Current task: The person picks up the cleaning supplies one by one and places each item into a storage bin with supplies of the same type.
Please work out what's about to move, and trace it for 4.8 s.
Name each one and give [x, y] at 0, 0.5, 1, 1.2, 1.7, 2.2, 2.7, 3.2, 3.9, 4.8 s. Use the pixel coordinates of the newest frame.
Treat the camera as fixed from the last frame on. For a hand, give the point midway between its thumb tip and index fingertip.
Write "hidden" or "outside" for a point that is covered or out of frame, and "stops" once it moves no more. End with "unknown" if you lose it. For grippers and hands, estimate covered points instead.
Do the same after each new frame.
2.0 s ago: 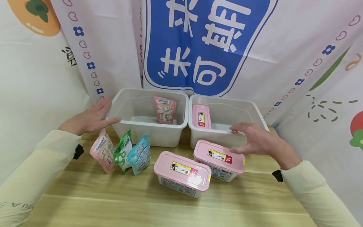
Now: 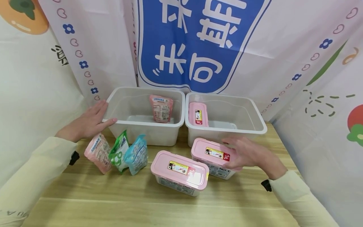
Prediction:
white tub with pink lid: [217, 158] [217, 158] [216, 157] [216, 157] [216, 157] [216, 157] [217, 156] [220, 157] [225, 155] [227, 149]
right hand: [217, 154] [214, 155] [213, 155] [213, 154] [212, 154] [212, 155] [213, 156] [216, 156] [220, 154] [222, 147]

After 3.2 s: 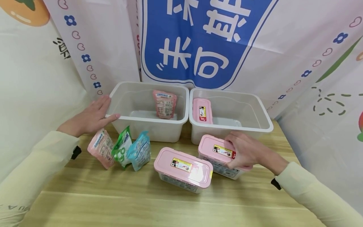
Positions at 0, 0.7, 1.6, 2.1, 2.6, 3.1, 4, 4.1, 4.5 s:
white tub with pink lid: [225, 156] [230, 154] [233, 148] [235, 142] [239, 135] [244, 123] [243, 110] stops
right hand: [220, 154] [225, 152] [227, 146] [230, 140] [233, 130] [238, 119] [238, 105] stops

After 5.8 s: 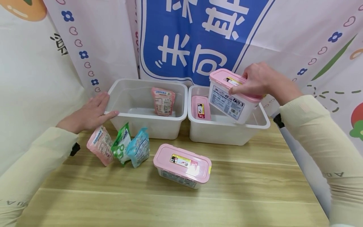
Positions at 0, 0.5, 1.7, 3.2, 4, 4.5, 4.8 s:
white tub with pink lid: [235, 95] [232, 95] [230, 96] [224, 103] [222, 105] stops
right hand: [229, 88] [227, 89] [224, 90] [219, 101] [216, 106] [215, 109] [215, 109]

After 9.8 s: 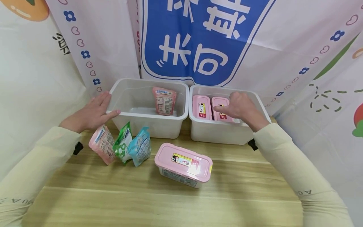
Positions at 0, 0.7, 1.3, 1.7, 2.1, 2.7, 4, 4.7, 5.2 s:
right hand: [218, 109] [211, 114] [202, 125] [196, 132] [189, 141] [186, 153] [178, 163] [178, 166] [178, 166]

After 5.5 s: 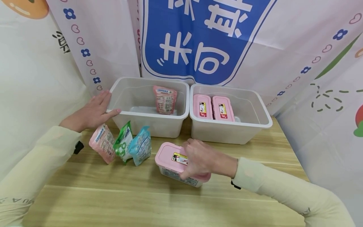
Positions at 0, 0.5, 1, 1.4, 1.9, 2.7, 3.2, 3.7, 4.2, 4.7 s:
white tub with pink lid: [183, 164] [184, 164] [189, 161] [195, 158] [203, 154] [215, 143] [226, 134] [235, 120] [240, 108] [243, 103]
right hand: [179, 166] [179, 164] [184, 161] [190, 157] [197, 151] [208, 140] [219, 129] [226, 114] [232, 100] [234, 95]

